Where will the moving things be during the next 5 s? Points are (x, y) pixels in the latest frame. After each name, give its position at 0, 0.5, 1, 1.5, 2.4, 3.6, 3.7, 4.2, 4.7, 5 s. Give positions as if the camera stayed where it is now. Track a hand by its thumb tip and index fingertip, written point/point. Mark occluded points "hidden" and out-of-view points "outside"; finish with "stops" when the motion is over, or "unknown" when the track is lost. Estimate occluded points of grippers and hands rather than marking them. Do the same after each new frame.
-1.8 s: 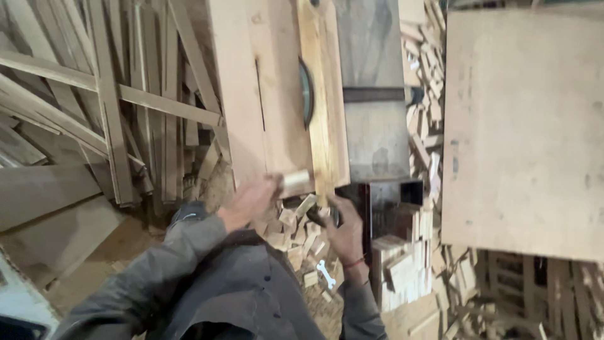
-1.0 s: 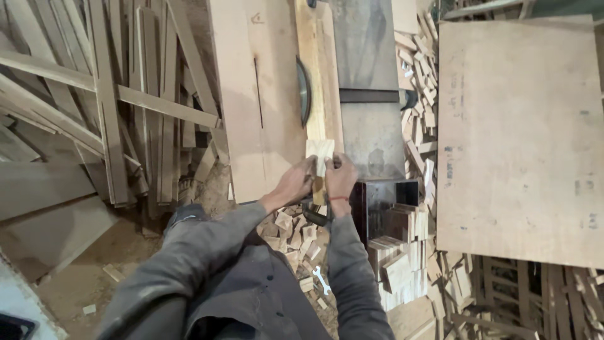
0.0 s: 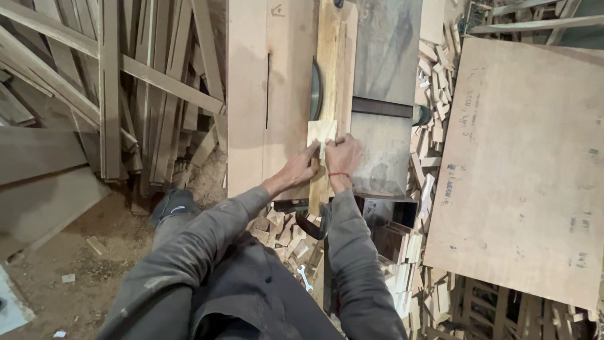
pale square wooden block: (322, 135) (323, 126) (325, 115) (327, 102) hidden (315, 181) (320, 169) (322, 160) (324, 145) (325, 134)
left hand: (319, 166)/(321, 140) (329, 174)/(324, 141) (329, 165)/(328, 128) (332, 166)/(336, 151) (269, 188)/(272, 185) (288, 181)/(292, 167) (298, 190)/(308, 170) (318, 190)/(320, 160) (325, 184)/(324, 150) (329, 174)/(324, 139)
right hand: (328, 140)/(336, 144) (332, 127)/(338, 130) (333, 115)/(340, 118) (335, 102)/(340, 104) (307, 213)/(312, 200) (322, 185)/(331, 176) (326, 171)/(334, 164) (327, 166)/(336, 167) (329, 150)/(339, 152) (330, 137)/(339, 137)

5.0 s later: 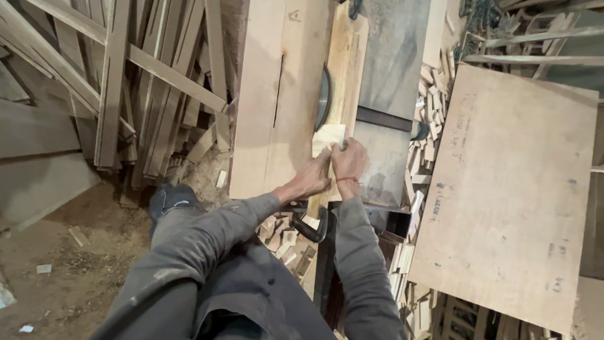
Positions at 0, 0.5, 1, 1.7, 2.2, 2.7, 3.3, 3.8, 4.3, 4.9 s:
pale square wooden block: (328, 139) (331, 132) (331, 128) (333, 124) (337, 114) (322, 186) (297, 133) (312, 196) (324, 160) (326, 149)
left hand: (329, 178)/(327, 143) (333, 172)/(335, 137) (334, 174)/(338, 138) (340, 165)/(340, 136) (346, 153)/(345, 125) (313, 190)/(320, 168) (295, 148)/(297, 146) (299, 199)/(302, 199) (322, 185)/(323, 158) (328, 190)/(326, 158)
right hand: (333, 142)/(341, 143) (336, 135)/(344, 134) (337, 131)/(346, 130) (338, 127)/(346, 129) (341, 118)/(349, 119) (334, 198)/(335, 185) (302, 236)/(305, 224) (318, 215)/(316, 210) (330, 162)/(337, 165) (331, 152)/(339, 154)

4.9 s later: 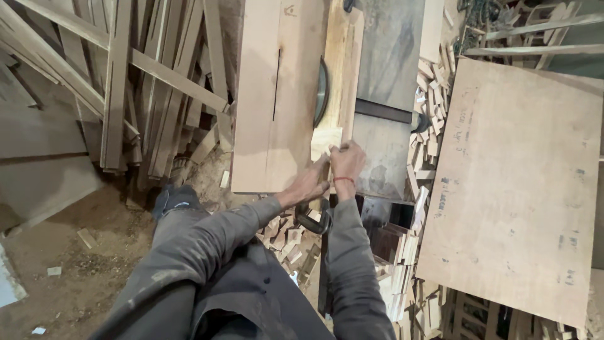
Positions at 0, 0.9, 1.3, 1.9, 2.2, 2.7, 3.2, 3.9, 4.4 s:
pale square wooden block: (327, 142) (330, 121) (332, 118) (334, 113) (336, 101) (310, 195) (300, 110) (292, 248) (280, 273)
left hand: (330, 182)/(326, 151) (337, 156)/(333, 127) (341, 159)/(336, 123) (342, 153)/(336, 117) (345, 141)/(340, 106) (297, 187)/(298, 180) (284, 120)/(286, 110) (287, 235)/(286, 233) (271, 260)/(273, 249)
right hand: (331, 145)/(340, 147) (338, 124)/(345, 125) (338, 120)/(347, 121) (338, 113)/(347, 115) (339, 100)/(349, 102) (326, 200)/(329, 195) (317, 223)/(320, 215) (292, 260)/(294, 251) (281, 289)/(284, 277)

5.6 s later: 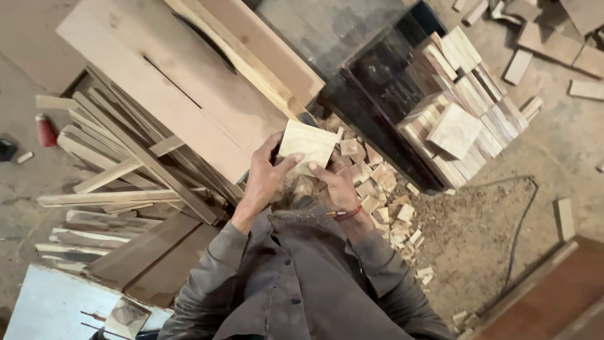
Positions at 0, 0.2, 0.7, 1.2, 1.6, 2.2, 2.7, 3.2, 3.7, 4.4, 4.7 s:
pale square wooden block: (307, 147) (298, 136) (245, 130) (152, 170) (169, 193) (170, 199) (258, 164) (306, 167) (354, 192) hidden hidden
left hand: (301, 154)/(293, 130) (295, 150)/(276, 122) (229, 139)/(232, 128) (152, 186)/(148, 179) (171, 205)/(168, 201) (178, 211)/(174, 207) (238, 176)/(239, 164) (287, 171)/(284, 156) (304, 182)/(308, 168) (296, 190)/(297, 176) (300, 197)/(300, 181)
right hand: (312, 165)/(312, 145) (296, 160)/(295, 138) (263, 129)/(260, 125) (284, 160)/(281, 158) (291, 168)/(287, 166) (284, 171)/(281, 169) (266, 168)/(264, 153) (302, 172)/(307, 155) (363, 197)/(361, 191) (426, 129)/(472, 128) (484, 147)/(456, 144)

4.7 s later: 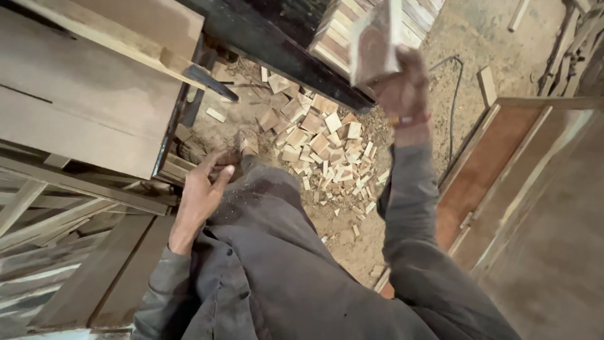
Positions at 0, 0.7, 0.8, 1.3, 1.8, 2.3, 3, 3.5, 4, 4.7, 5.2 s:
square wooden block with brown patch: (376, 42) (230, 170) (230, 168) (199, 176) (197, 175) (188, 152) (148, 164) (134, 80) (114, 43) (90, 28) (69, 17)
left hand: (231, 166)/(225, 148) (223, 167)/(213, 149) (219, 163)/(208, 144) (177, 166)/(185, 164) (178, 169)/(184, 161) (181, 165)/(175, 141) (171, 165)/(153, 156) (166, 100)/(145, 84) (170, 61)/(140, 35) (154, 51)/(128, 27) (145, 39)/(98, 8)
right hand: (401, 48)/(374, 52) (248, 159)/(243, 160) (243, 161)/(240, 160) (221, 175)/(218, 161) (219, 174)/(216, 176) (226, 155)/(221, 148) (205, 131)/(196, 105) (166, 72)/(172, 57) (144, 29)/(153, 16) (119, 13)/outside (98, 2)/outside

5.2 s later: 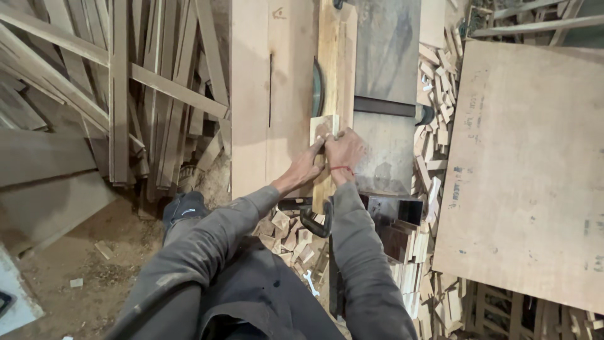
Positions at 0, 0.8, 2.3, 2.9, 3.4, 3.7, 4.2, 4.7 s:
square wooden block with brown patch: (325, 130) (325, 121) (333, 94) (305, 165) (294, 108) (293, 154) (319, 189) (325, 158)
narrow rectangular wood offcut: hidden hidden (304, 98) (304, 98) (305, 90) (303, 139) hidden hidden
left hand: (322, 164)/(324, 134) (328, 168)/(327, 136) (336, 160)/(336, 138) (292, 180)/(295, 152) (285, 119)/(296, 109) (295, 170)/(301, 163) (306, 188)/(309, 190) (318, 180)/(321, 157)
right hand: (329, 134)/(338, 137) (330, 121)/(339, 124) (333, 93)/(342, 96) (318, 171)/(316, 162) (319, 220)/(325, 203) (317, 227)/(323, 213) (326, 201)/(330, 196) (333, 163)/(340, 165)

